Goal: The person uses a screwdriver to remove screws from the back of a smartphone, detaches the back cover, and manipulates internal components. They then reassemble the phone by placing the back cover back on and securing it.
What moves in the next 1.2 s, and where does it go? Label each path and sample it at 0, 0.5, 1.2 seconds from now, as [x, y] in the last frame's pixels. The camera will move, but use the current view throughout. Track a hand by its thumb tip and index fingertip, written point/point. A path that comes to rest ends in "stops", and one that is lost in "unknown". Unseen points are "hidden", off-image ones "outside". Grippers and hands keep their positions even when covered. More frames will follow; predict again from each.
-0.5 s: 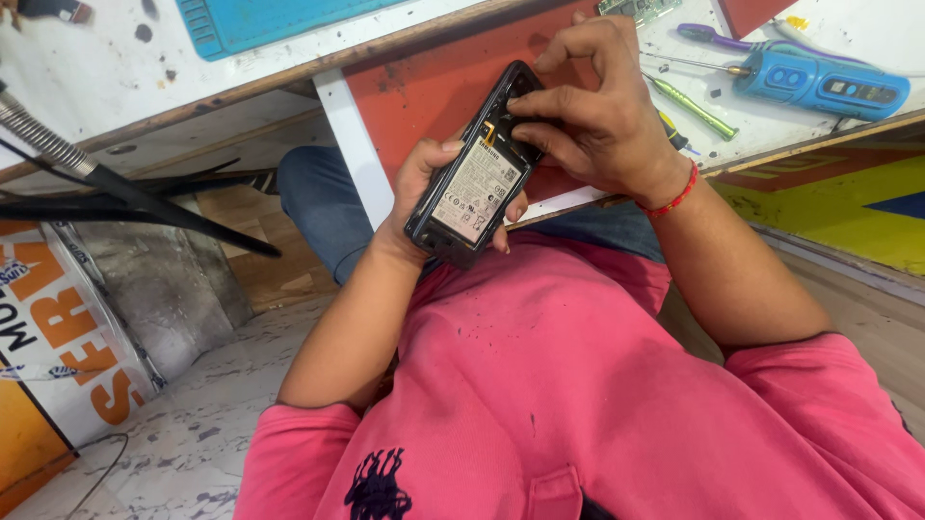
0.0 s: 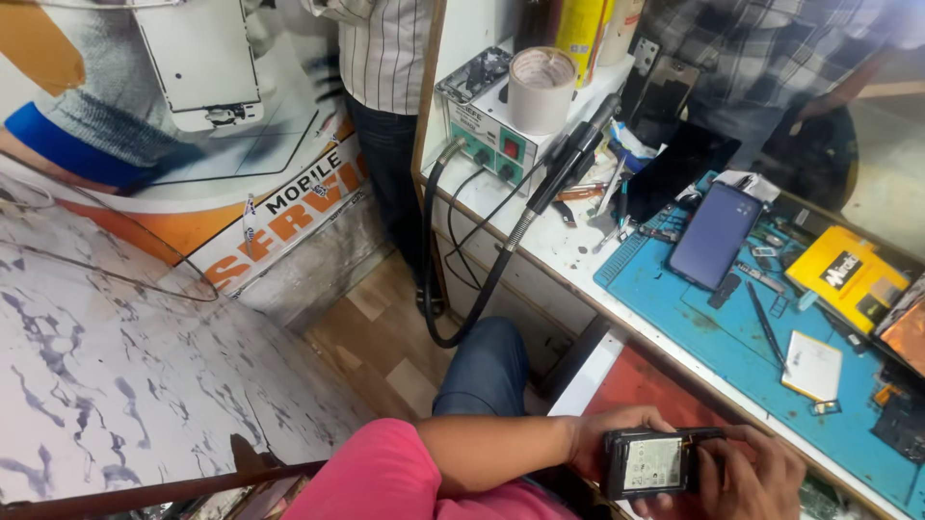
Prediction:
black smartphone with exposed battery: [662, 462] [664, 431] [665, 430]
left hand: [668, 429]/[692, 467] [666, 398]/[694, 431] [676, 401]/[702, 435]
right hand: [704, 442]/[710, 435] [704, 413]/[710, 405] [711, 416]/[720, 406]

